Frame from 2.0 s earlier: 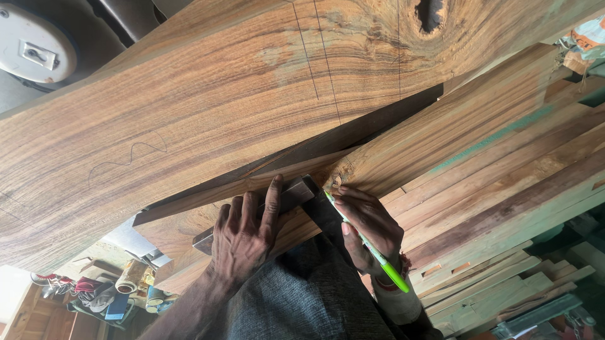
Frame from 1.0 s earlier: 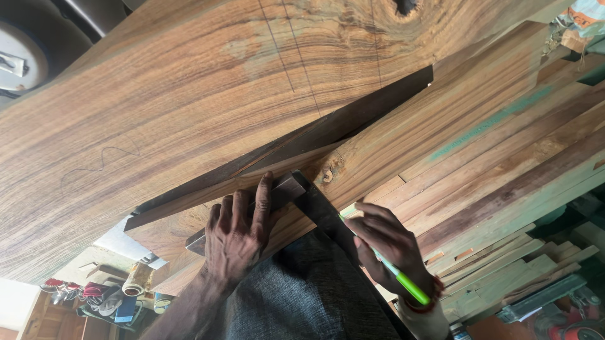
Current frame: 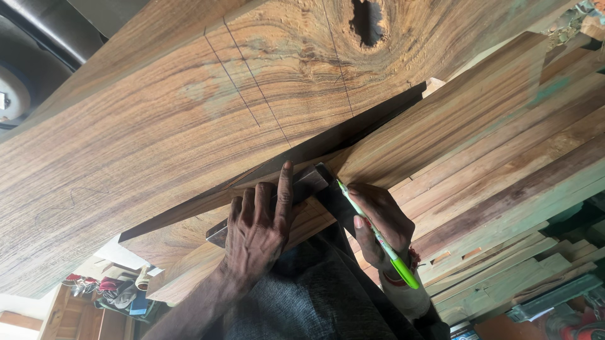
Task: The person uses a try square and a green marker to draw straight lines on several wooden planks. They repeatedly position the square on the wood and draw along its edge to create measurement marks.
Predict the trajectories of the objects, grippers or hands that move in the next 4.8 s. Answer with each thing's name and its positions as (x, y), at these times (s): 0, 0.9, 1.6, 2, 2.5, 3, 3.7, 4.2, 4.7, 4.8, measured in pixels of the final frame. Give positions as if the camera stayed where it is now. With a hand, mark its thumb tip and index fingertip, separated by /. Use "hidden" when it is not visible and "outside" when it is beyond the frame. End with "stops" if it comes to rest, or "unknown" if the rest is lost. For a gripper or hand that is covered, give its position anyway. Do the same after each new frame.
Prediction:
dark metal try square: (322, 181) (327, 180) (475, 238) (505, 280) (544, 277) (542, 285) (499, 263) (426, 215) (333, 210) (332, 211)
green and white marker pen: (378, 235) (412, 265) (407, 307) (424, 329) (457, 321) (462, 325) (438, 322) (400, 302) (358, 282) (372, 295)
narrow reddish-brown wooden plank: (345, 170) (345, 170) (334, 230) (326, 217) outside (178, 337) (210, 256) (256, 292) stops
left hand: (291, 206)/(286, 166) (301, 206)/(291, 162) (337, 238)/(377, 252) (389, 201)/(402, 199) outside outside/(139, 305) (201, 261)/(214, 248) (279, 321)/(269, 310) (287, 246)/(260, 215) (290, 247)/(262, 211)
right hand: (359, 214)/(356, 191) (388, 235)/(383, 217) (398, 275)/(411, 281) (420, 300)/(426, 310) (446, 298)/(450, 308) (446, 300)/(453, 307) (422, 298)/(432, 307) (377, 282)/(390, 285) (333, 267)/(347, 265) (346, 270)/(359, 268)

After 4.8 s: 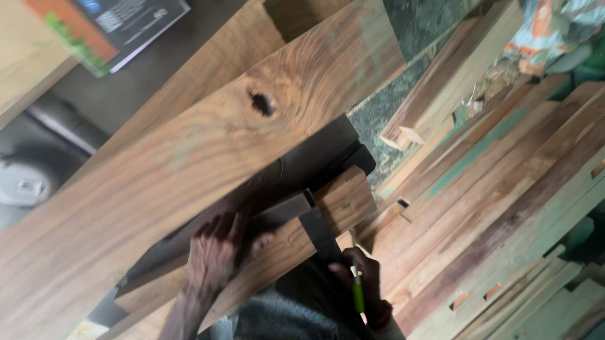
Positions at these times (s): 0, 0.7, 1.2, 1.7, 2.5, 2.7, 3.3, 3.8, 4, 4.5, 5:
dark metal try square: (306, 208) (301, 214) (302, 214) (302, 217) (304, 218) (303, 219) (306, 216) (307, 215) (308, 214) (311, 210) (333, 204)
green and white marker pen: (357, 281) (360, 247) (360, 248) (361, 250) (372, 254) (385, 239) (369, 248) (368, 247) (370, 246) (409, 272) (394, 244)
left hand: (271, 235)/(246, 210) (269, 249)/(258, 209) (271, 249)/(258, 211) (272, 251)/(258, 213) (271, 253)/(259, 212) (273, 251)/(259, 211) (273, 254)/(259, 214) (275, 252)/(261, 212) (276, 251)/(263, 209) (279, 244)/(267, 203) (300, 241)/(287, 199)
right hand: (331, 263)/(342, 260) (342, 233)/(337, 216) (341, 234)/(335, 218) (343, 235)/(336, 219) (334, 231)/(331, 216) (355, 225)/(345, 210) (350, 233)/(343, 218) (348, 233)/(342, 217) (348, 232)/(342, 215) (380, 248)/(374, 234) (377, 231)/(372, 215)

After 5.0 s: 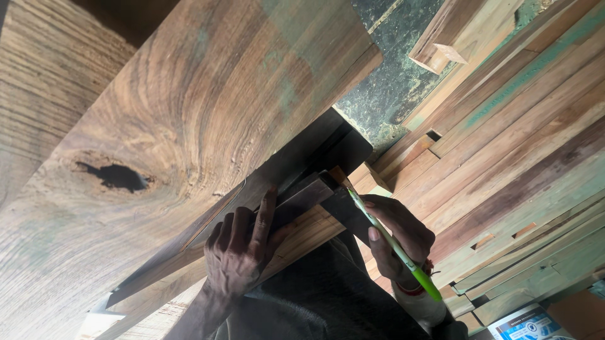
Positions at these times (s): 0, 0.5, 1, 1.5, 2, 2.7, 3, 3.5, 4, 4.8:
dark metal try square: (328, 189) (328, 189) (329, 189) (329, 186) (333, 183) (400, 162) (539, 217) (491, 219) (412, 204) (288, 173)
green and white marker pen: (393, 243) (390, 241) (391, 241) (390, 242) (435, 268) (431, 270) (471, 304) (440, 301) (411, 286) (404, 266)
narrow reddish-brown wooden plank: (265, 257) (265, 257) (265, 257) (265, 257) (265, 257) (243, 276) (225, 243) (222, 247) (224, 241) (211, 295)
left hand: (291, 228)/(270, 187) (291, 227)/(272, 189) (292, 226)/(273, 187) (292, 226)/(274, 187) (293, 221)/(278, 180) (278, 291)/(246, 281) (241, 281)/(224, 256) (217, 277)/(202, 256) (253, 261)/(217, 226) (254, 207)/(222, 167)
right hand: (375, 226)/(370, 206) (368, 223)/(366, 204) (369, 222)/(365, 205) (367, 222)/(365, 204) (402, 237)/(396, 222) (392, 249)/(407, 241) (433, 270)/(453, 271) (407, 273)/(426, 270) (369, 270)/(384, 264) (387, 255)/(389, 239)

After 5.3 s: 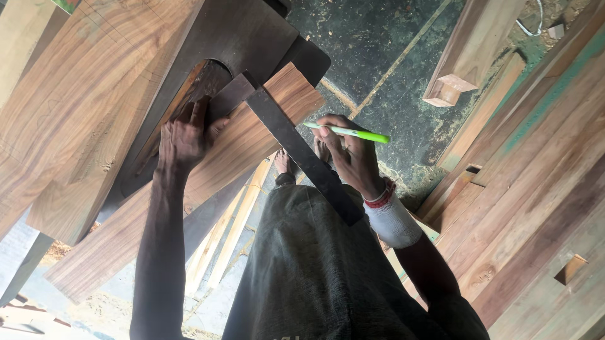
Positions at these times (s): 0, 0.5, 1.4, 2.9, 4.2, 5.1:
dark metal try square: (253, 96) (256, 98) (254, 100) (258, 97) (276, 78) (275, 79)
green and white marker pen: (348, 132) (326, 132) (328, 116) (290, 80) (354, 112) (347, 101)
left hand: (227, 119)/(205, 97) (227, 120)/(207, 99) (226, 121)/(206, 103) (228, 119)/(209, 99) (249, 99)/(227, 81) (247, 100)/(226, 82)
right hand: (325, 131)/(320, 124) (307, 129)/(302, 119) (313, 115)/(304, 107) (269, 86)/(272, 89) (339, 106)/(326, 96) (326, 109)/(324, 107)

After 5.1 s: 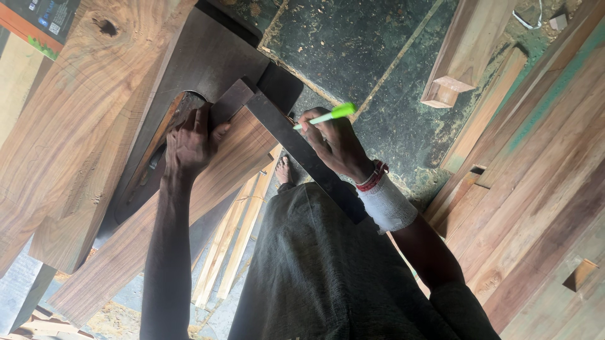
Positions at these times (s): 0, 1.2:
green and white marker pen: (325, 117) (336, 128)
right hand: (304, 127)/(303, 124) (317, 138)/(311, 127)

